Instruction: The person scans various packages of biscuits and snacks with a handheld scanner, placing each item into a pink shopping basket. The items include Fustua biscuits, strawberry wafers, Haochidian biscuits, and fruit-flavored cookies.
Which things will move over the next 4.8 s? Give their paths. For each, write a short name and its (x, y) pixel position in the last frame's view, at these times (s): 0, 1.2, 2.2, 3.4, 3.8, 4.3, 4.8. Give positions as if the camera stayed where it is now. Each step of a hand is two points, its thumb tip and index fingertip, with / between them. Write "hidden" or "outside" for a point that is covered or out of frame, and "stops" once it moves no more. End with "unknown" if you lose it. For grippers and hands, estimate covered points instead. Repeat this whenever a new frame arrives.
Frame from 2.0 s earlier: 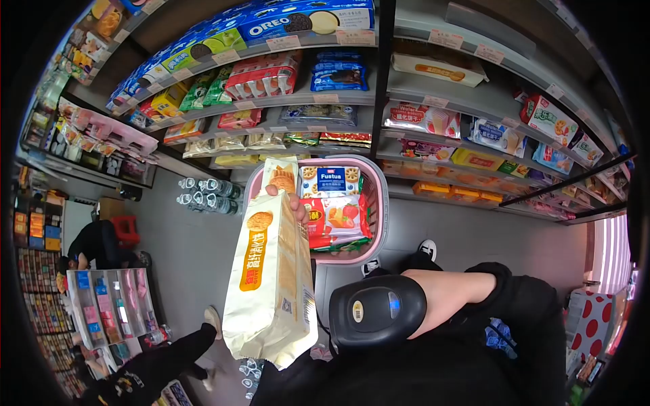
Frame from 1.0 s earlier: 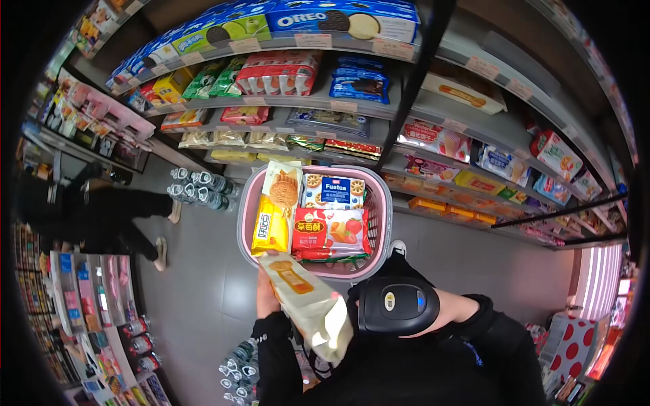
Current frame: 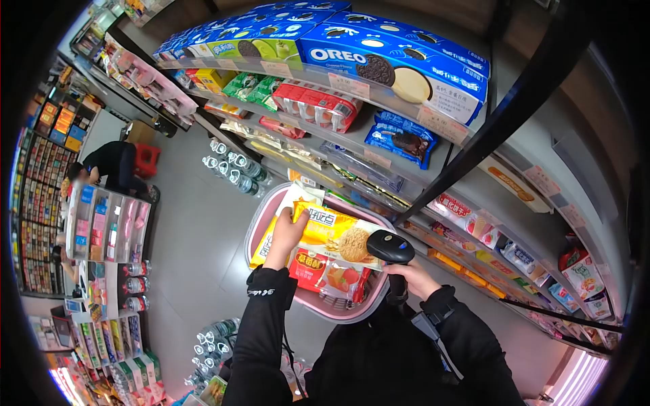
black handheld barcode scanner: (390, 247) (422, 270) (549, 279) (558, 259) (567, 263) (568, 262) (539, 316)
yellow and cream Haochidian biscuit pack: (512, 183) (512, 183) (512, 183) hidden (529, 217) (527, 230) (478, 276)
left hand: (306, 212)/(294, 212) (297, 269)/(288, 251) (444, 270)/(446, 240) (490, 163)/(484, 152) (506, 171)/(500, 165) (507, 228)/(497, 201) (410, 269)/(412, 253)
right hand: (386, 269)/(382, 262) (416, 296)/(410, 277) (532, 299)/(536, 283) (559, 235)/(555, 227) (565, 253)/(560, 242) (558, 283)/(563, 259) (528, 336)/(542, 295)

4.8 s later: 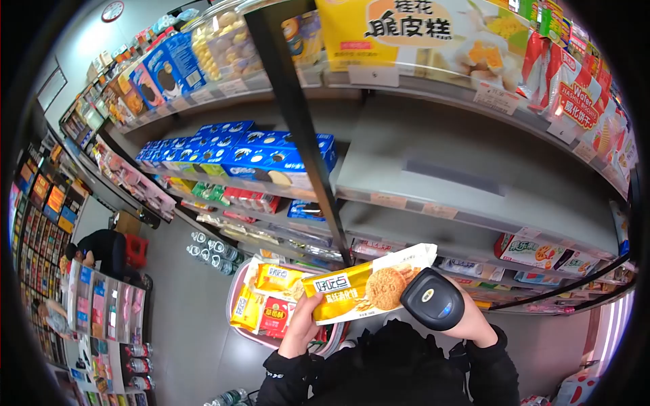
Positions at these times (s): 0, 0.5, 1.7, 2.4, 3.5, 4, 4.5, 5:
black handheld barcode scanner: (433, 299) (325, 357) outside (279, 402) (276, 391) (309, 355) (315, 317) (328, 326)
yellow and cream Haochidian biscuit pack: (368, 285) (294, 321) (228, 369) (229, 366) (238, 371) (266, 343) (280, 315) (278, 314)
left hand: (318, 292)/(324, 283) (242, 322)/(260, 313) (211, 331)/(226, 315) (216, 324)/(231, 314) (218, 327)/(232, 320) (228, 320)/(238, 319) (250, 296)/(249, 302) (240, 311)/(232, 303)
right hand: (429, 319)/(428, 282) (336, 381)/(316, 339) outside outside outside/(277, 396) (304, 376)/(304, 348) (311, 334)/(310, 320) (325, 344)/(324, 329)

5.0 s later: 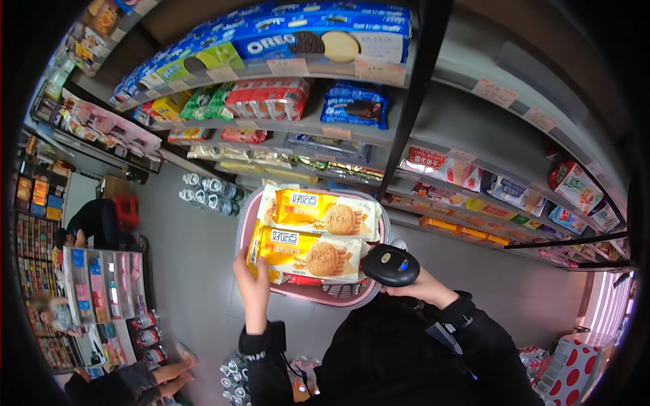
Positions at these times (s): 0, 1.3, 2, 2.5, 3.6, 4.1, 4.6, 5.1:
black handheld barcode scanner: (390, 266) (555, 321) (572, 308) (601, 240) (602, 219) (600, 239) (605, 295) (582, 359)
white and red fruit cookie pack: (577, 186) (577, 186) (577, 186) (577, 186) (575, 195) (577, 203) (584, 243) (525, 296)
left hand: (261, 259)/(248, 250) (484, 299)/(484, 287) (536, 272)/(533, 263) (563, 187)/(556, 173) (555, 181)/(551, 171) (558, 186)/(550, 173) (557, 215)/(553, 204) (532, 248)/(537, 244)
right hand: (390, 292)/(383, 270) (545, 341)/(551, 321) (566, 323)/(570, 308) (596, 252)/(601, 231) (599, 227)/(602, 206) (596, 253)/(598, 222) (601, 309)/(604, 272) (572, 372)/(580, 338)

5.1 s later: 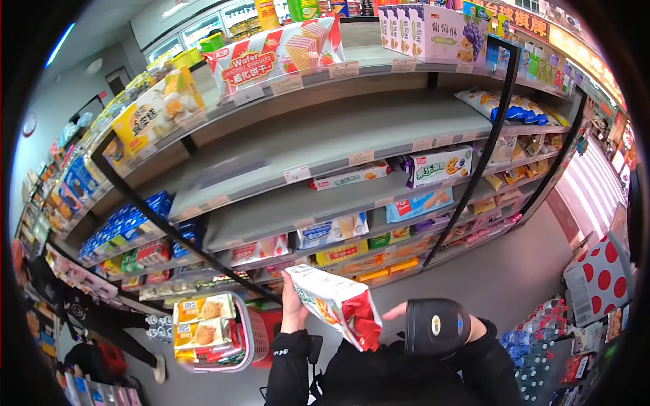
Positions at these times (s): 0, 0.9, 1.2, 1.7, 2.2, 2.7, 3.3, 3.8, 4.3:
black handheld barcode scanner: (437, 326) (400, 354) (384, 369) (385, 366) (377, 363) (371, 368) (371, 363) (284, 356) (196, 336)
white and red fruit cookie pack: (334, 306) (292, 340) (285, 342) (287, 344) (280, 342) (273, 351) (302, 355) (248, 360) (180, 339)
left hand: (281, 271)/(304, 264) (301, 279)/(324, 270) (292, 284)/(312, 274) (286, 287)/(306, 279) (261, 281)/(288, 277) (237, 299)/(265, 290) (251, 343)/(270, 340) (213, 356)/(225, 355) (163, 336)/(167, 336)
right hand: (421, 349)/(395, 309) (410, 375)/(396, 353) (406, 389)/(386, 371) (405, 386)/(384, 366) (395, 384)/(372, 362) (388, 391)/(361, 363) (378, 386)/(356, 357) (291, 376)/(280, 352) (200, 351)/(199, 340)

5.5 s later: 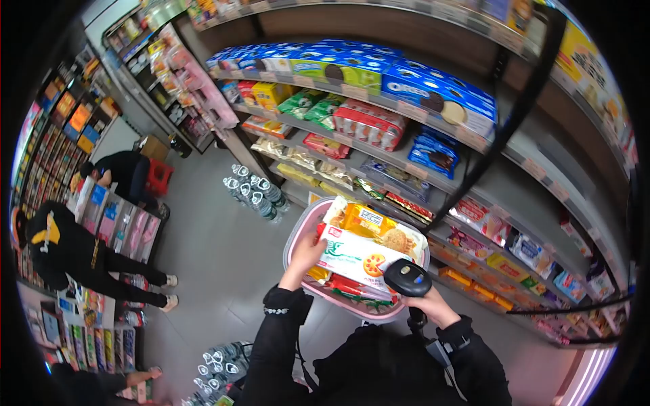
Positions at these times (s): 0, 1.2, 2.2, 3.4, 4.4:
black handheld barcode scanner: (407, 278) (415, 278) (432, 279) hidden (554, 366)
white and red fruit cookie pack: (360, 260) (273, 229) (299, 233) (305, 231) (305, 231)
left hand: (326, 240)/(323, 237) (261, 246)/(249, 235) (290, 268)/(276, 250) (419, 319)/(423, 307) (534, 331)/(534, 323)
right hand: (403, 302)/(401, 280) (410, 307)/(409, 275) (423, 306)/(424, 278) (489, 371)/(494, 348) (545, 377)/(552, 366)

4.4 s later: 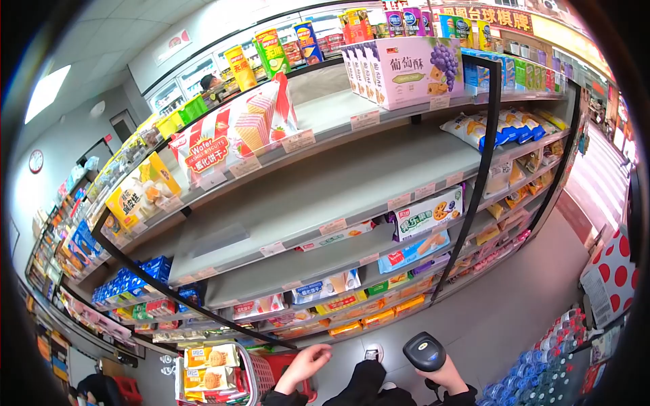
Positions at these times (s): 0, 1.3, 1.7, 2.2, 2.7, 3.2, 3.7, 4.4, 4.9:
black handheld barcode scanner: (424, 351) hidden (362, 240) (356, 256) (390, 332) (401, 383) (395, 404) (444, 386) (437, 372)
white and red fruit cookie pack: (335, 236) hidden hidden (317, 265) (340, 322) (343, 367) (322, 352) outside outside
left hand: (329, 356)/(331, 348) (295, 244)/(294, 239) (290, 266)/(289, 260) (291, 267)/(285, 259) (308, 343)/(308, 325) (301, 379)/(311, 369) (281, 381)/(291, 367) outside/(287, 385) outside/(290, 387)
right hand: (416, 371)/(422, 353) (357, 239)/(360, 227) (355, 245)/(357, 233) (355, 269)/(353, 252) (384, 348)/(385, 315) (398, 400)/(395, 363) outside/(395, 399) outside/(425, 384) (427, 398)/(423, 371)

